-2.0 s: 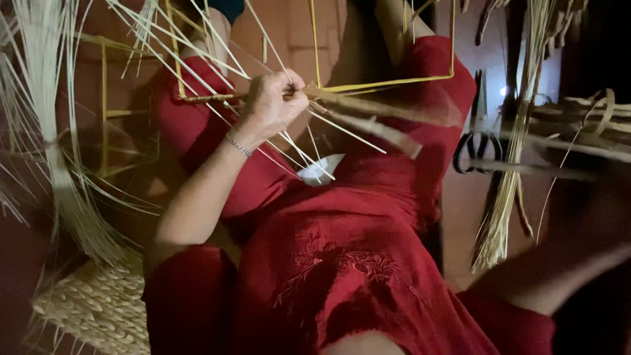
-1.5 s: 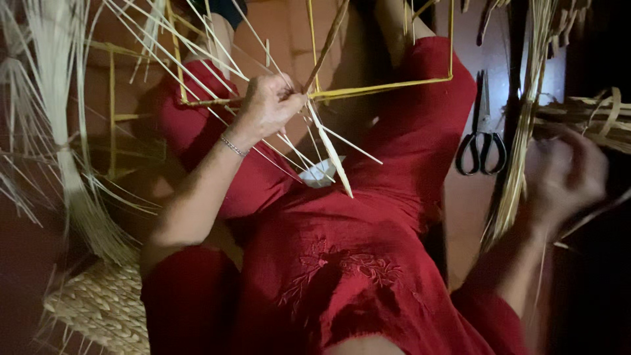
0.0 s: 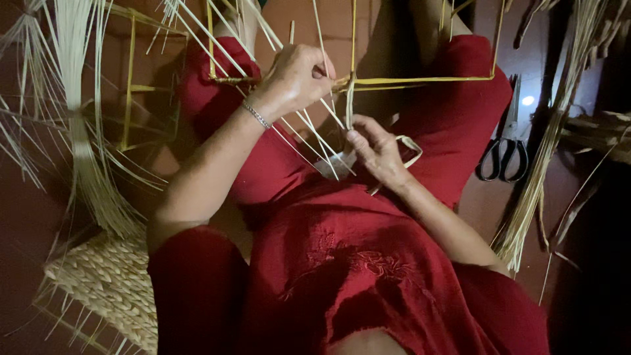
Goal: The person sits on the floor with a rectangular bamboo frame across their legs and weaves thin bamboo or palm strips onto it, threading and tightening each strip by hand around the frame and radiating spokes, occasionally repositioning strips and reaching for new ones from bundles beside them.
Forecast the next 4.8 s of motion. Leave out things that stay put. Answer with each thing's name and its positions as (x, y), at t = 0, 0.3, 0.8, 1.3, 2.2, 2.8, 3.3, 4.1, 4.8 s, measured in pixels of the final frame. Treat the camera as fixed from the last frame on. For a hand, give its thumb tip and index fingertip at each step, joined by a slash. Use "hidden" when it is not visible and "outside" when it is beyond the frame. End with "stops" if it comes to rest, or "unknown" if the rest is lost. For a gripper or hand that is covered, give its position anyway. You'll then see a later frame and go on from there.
yellow rectangular frame: (353, 44) (354, 41) (355, 36) (356, 34) (358, 33) (357, 31) (358, 34) (352, 36) (354, 37)
flat dried palm strip: (360, 133) (359, 133) (362, 130) (354, 124) (358, 127) (403, 35) (351, 1) outside (365, 119)
thin pale bamboo stick: (321, 41) (319, 36) (320, 30) (318, 27) (311, 23) (304, 14) (318, 13) (335, 21) (321, 23)
left hand: (327, 79)/(329, 78) (329, 77)/(327, 75) (329, 72)/(328, 71) (330, 72)/(327, 68) (332, 73)/(334, 66) (340, 74)/(343, 64) (340, 80)/(336, 65) (331, 83)/(333, 71) (329, 83)/(332, 68)
right hand: (350, 135)/(347, 124) (345, 134)/(342, 134) (354, 125)/(351, 122) (342, 115)/(338, 115) (353, 122)/(355, 110) (420, 38)/(408, 2) outside (341, 115)/(346, 101) (357, 118)/(371, 123)

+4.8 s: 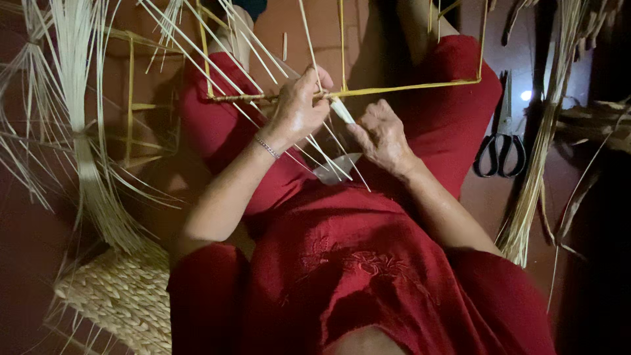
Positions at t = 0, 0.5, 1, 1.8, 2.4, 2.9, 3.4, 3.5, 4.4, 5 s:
yellow rectangular frame: (343, 53) (342, 55) (343, 52) (333, 51) (338, 54) (334, 48) (332, 48) (331, 47) (327, 46) (318, 50)
flat dried palm strip: (360, 128) (390, 106) (338, 32) (360, 108) (356, 117) (393, 93) (387, 41) (394, 36) (395, 85) (363, 96)
thin pale bamboo stick: (310, 44) (310, 47) (310, 45) (312, 41) (289, 37) stops
left hand: (324, 97)/(325, 83) (327, 98)/(326, 77) (332, 94)/(331, 90) (324, 90)/(327, 70) (288, 107)/(283, 88) (326, 105)/(330, 90) (328, 95)/(335, 86) (327, 95)/(337, 85) (331, 92)/(337, 81) (320, 95)/(333, 88)
right hand: (352, 128)/(366, 132) (391, 114)/(383, 126) outside/(336, 6) (350, 106)/(350, 101) (355, 118)/(374, 126) (410, 89)/(395, 108) (463, 18)/(420, 19) (487, 20)/(432, 11) (413, 60)/(380, 69) (364, 98)/(367, 87)

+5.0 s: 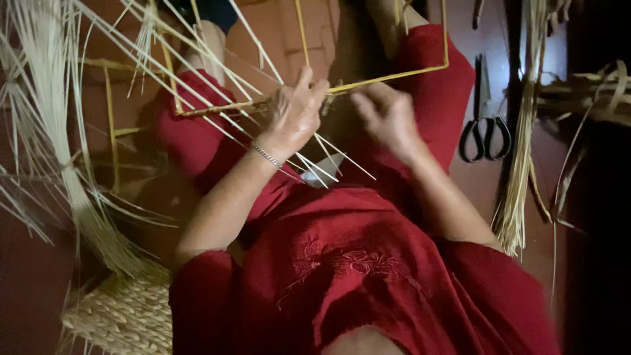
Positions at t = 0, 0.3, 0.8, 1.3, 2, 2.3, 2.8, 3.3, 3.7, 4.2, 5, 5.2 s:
yellow rectangular frame: (305, 51) (283, 43) (252, 17) (248, 14) (253, 15) (252, 18) (278, 37) (278, 37) (278, 37) (283, 30) (286, 36) (291, 43)
flat dried palm strip: (355, 93) (320, 119) (308, 101) (308, 101) (308, 101) (308, 101) (308, 101) (308, 101) (308, 101) (320, 97) (359, 96) (370, 95)
thin pale bamboo stick: hidden hidden hidden hidden hidden hidden hidden (242, 25) outside (300, 16) (304, 25) (302, 34)
slim bundle of bamboo sticks: (525, 118) (525, 118) (525, 118) (551, 180) (552, 189) (538, 134) stops
left hand: (312, 97)/(323, 87) (293, 103)/(296, 92) (268, 92)/(266, 91) (262, 89)/(260, 90) (264, 89)/(263, 88) (264, 90)/(264, 75) (349, 155)/(356, 143) (264, 67)/(267, 40) outside (310, 55)/(309, 53) (310, 47)/(306, 48) (313, 65)/(308, 53)
right hand: (356, 95)/(358, 83) (308, 119)/(312, 110) (440, 133)/(445, 132) (498, 167)/(500, 170) (485, 237)/(487, 233) (500, 284)/(503, 280) (485, 184)/(491, 181) (376, 65)/(372, 57) (321, 102)/(323, 71) (327, 107)/(326, 114) (352, 89)/(346, 97) (367, 34)/(339, 47)

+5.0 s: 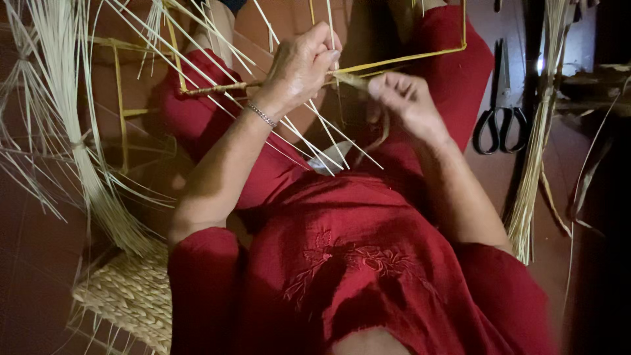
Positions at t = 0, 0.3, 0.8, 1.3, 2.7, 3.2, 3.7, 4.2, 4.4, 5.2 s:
yellow rectangular frame: (315, 37) (318, 43) (320, 53) (315, 50) (312, 37) (316, 38) stops
flat dried palm strip: (380, 94) (390, 93) (363, 70) (338, 48) (336, 93) (373, 91) (455, 82) (413, 43) (387, 57) (450, 63)
thin pale bamboo stick: (331, 28) (332, 36) (333, 58) (330, 57) (360, 33) (365, 29) (378, 28) (380, 61) (376, 54) (356, 19)
left hand: (336, 47)/(333, 49) (337, 63)/(334, 53) (337, 70)/(331, 61) (334, 71)/(337, 63) (345, 56)/(341, 67) (343, 65)/(346, 71) (340, 74)/(349, 60) (349, 81)/(350, 75) (347, 82)/(346, 84) (346, 82)/(350, 61)
right hand: (373, 87)/(366, 94) (390, 37)/(362, 49) unknown

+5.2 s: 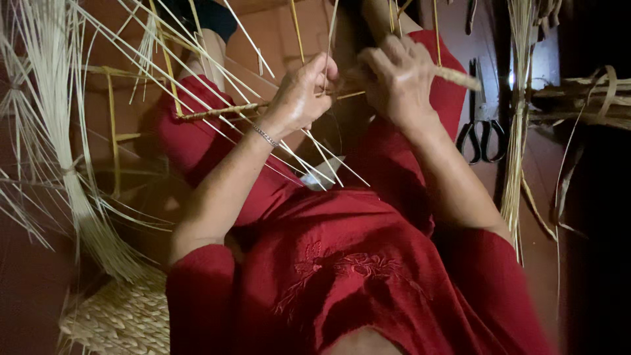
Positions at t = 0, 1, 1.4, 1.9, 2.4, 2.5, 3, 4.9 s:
yellow rectangular frame: (301, 54) (299, 63) (300, 67) (288, 50) (286, 34) (293, 32) (326, 38) (326, 38)
flat dried palm strip: (429, 71) (358, 123) (375, 136) (398, 153) (398, 164) stops
slim bundle of bamboo sticks: (519, 128) (519, 128) (519, 128) (519, 128) (514, 168) (511, 171) (525, 157) (602, 137)
short brown dried stalk: (533, 207) (533, 207) (533, 207) (533, 207) (533, 207) (533, 207) (468, 189) (480, 182)
left hand: (330, 96)/(333, 75) (300, 80)/(297, 62) (334, 96)/(344, 88) (320, 97)/(329, 90) (312, 100)/(318, 93) (317, 98)/(321, 89) (379, 123)/(388, 116) (361, 72)/(361, 59)
right hand: (354, 72)/(365, 63) (361, 125)/(361, 117) (369, 129)/(369, 129) (374, 151)/(365, 133) (499, 170)/(516, 164) (505, 180)/(512, 179) (511, 156)/(507, 154) outside

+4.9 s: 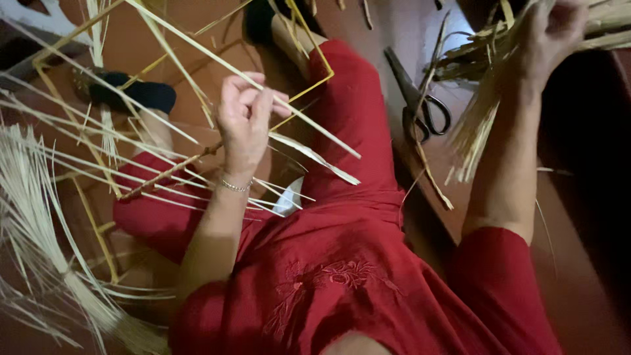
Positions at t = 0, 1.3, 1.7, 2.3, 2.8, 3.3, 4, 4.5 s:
yellow rectangular frame: (182, 74) (182, 74) (182, 74) (209, 91) (220, 100) (227, 113) (224, 107) (222, 102)
flat dried palm strip: (311, 154) (311, 154) (290, 132) (275, 110) (226, 78) (240, 102) (253, 124) (251, 125)
thin pale bamboo stick: (246, 79) (171, 89) (219, 69) (239, 73) (256, 90) (264, 108) (251, 97) (244, 88)
slim bundle of bamboo sticks: (508, 64) (393, 77) stops
left hand: (268, 92)/(264, 82) (164, 89)/(161, 79) (217, 68)/(220, 64) (259, 95)/(259, 96) (275, 103)/(269, 98) (272, 108)/(273, 100) (274, 109)/(274, 101) (269, 111)/(268, 98)
right hand: outside (335, 105)/(333, 91) (319, 136)/(320, 137) (320, 87)/(314, 104) (317, 67)/(297, 93) (290, 124)/(290, 120) (286, 123)/(289, 118) (278, 131)/(278, 127)

